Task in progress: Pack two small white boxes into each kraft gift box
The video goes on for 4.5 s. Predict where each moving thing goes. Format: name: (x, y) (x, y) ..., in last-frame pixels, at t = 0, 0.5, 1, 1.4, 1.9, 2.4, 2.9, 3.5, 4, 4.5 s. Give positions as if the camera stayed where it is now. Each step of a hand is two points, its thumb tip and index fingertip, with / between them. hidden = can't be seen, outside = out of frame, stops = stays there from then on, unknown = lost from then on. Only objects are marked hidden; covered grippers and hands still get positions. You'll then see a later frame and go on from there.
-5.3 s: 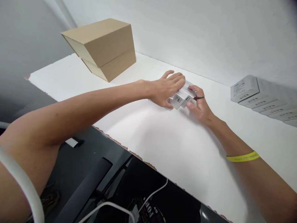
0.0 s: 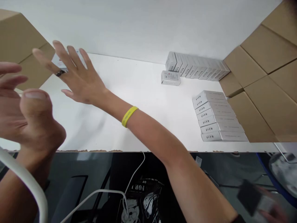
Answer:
small white box: (171, 78) (171, 78) (171, 78) (171, 78) (166, 83) (140, 106) (143, 101) (153, 96) (147, 98) (143, 89)
small white box: hidden (172, 169) (173, 166) (171, 177) (185, 146) (156, 103) (168, 95) (162, 103) (155, 97) (149, 93)
right hand: (69, 87)/(57, 66) (168, 169)/(166, 159) (173, 172)/(171, 159) (171, 195)/(164, 162) (182, 152)/(181, 125) (154, 116)/(156, 95) (163, 90)/(164, 94) (161, 90)/(155, 92) (157, 87)/(146, 94) (153, 117)/(158, 116)

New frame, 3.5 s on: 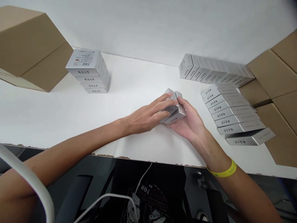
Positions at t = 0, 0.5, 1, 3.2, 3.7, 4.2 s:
small white box: (170, 102) (161, 103) (157, 93) (161, 65) (168, 64) (171, 63)
small white box: (177, 110) (170, 103) (163, 97) (177, 63) stops
left hand: (163, 120)/(167, 119) (166, 120)/(160, 98) (160, 109)/(149, 94) (165, 49)/(163, 56) (170, 44)/(167, 54) (171, 60)/(166, 63)
right hand: (177, 95)/(170, 97) (175, 93)/(160, 99) (167, 125)/(170, 122) unknown

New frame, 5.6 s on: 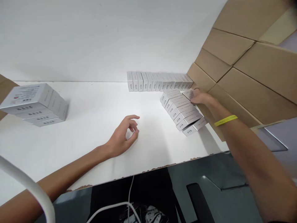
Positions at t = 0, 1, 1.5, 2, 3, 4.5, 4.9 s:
row of small white boxes: (182, 111) (185, 110) (160, 117) (101, 97) (108, 83) (116, 87) (116, 87)
small white box: hidden (208, 132) (188, 124) (130, 93) hidden hidden hidden
bunch of four small white boxes: hidden hidden hidden hidden hidden (94, 83) (89, 89)
left hand: (136, 131)/(137, 129) (172, 85)/(168, 89) (141, 105)/(137, 107) (94, 107)/(80, 93) (108, 88)/(87, 78) (103, 90)/(81, 80) (103, 97)/(81, 88)

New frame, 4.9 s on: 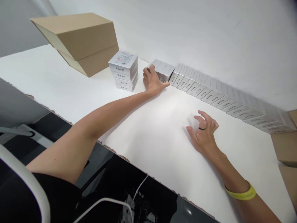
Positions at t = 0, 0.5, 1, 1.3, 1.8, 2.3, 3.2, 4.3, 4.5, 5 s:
bunch of four small white boxes: (161, 71) (160, 142) (161, 154) (161, 153) (178, 144) (183, 150) (186, 149) (185, 150) stops
left hand: (165, 83)/(156, 67) (139, 161)/(148, 129) (145, 178)/(151, 130) (148, 178)/(153, 131) (160, 179)/(176, 131) (164, 169)/(179, 140) (166, 162)/(172, 139) (166, 164)/(177, 136) (170, 192)/(178, 137) (172, 176)/(178, 141)
right hand: (188, 127)/(193, 118) (166, 169)/(181, 129) (159, 183)/(175, 136) (158, 181)/(178, 136) (177, 163)/(187, 141) (183, 169)/(188, 151) (193, 173)/(197, 159) (193, 172)/(195, 153) (191, 171)/(194, 152) (188, 177)/(201, 151)

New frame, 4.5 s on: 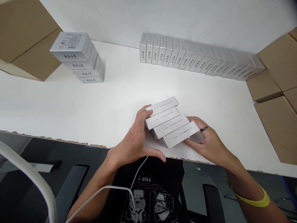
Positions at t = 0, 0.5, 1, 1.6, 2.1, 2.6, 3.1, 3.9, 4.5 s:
bunch of four small white boxes: (170, 122) (170, 123) (171, 126) (173, 127) (173, 130) (172, 130) (174, 129) (173, 123) (160, 127)
left hand: (166, 161)/(157, 111) (165, 148)/(158, 114) (167, 153)/(159, 113) (167, 155)/(160, 112) (160, 158)/(162, 137) (155, 147)/(155, 138) (161, 147)/(163, 134) (167, 150)/(165, 106) (146, 157)/(143, 100)
right hand: (181, 137)/(180, 121) (178, 144)/(184, 116) (177, 149)/(184, 124) (185, 151)/(189, 140) (192, 151)/(192, 147) (193, 150)/(192, 147) (189, 149)/(194, 139) (173, 147)/(184, 100) (171, 144)/(180, 95)

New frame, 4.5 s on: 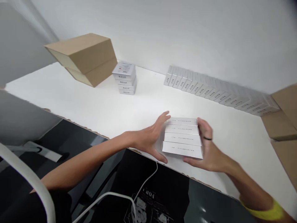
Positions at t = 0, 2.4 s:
bunch of four small white boxes: (182, 138) (158, 73)
left hand: (161, 163)/(170, 114) (148, 124)/(145, 112)
right hand: (185, 157)/(200, 117) (246, 163)/(269, 144)

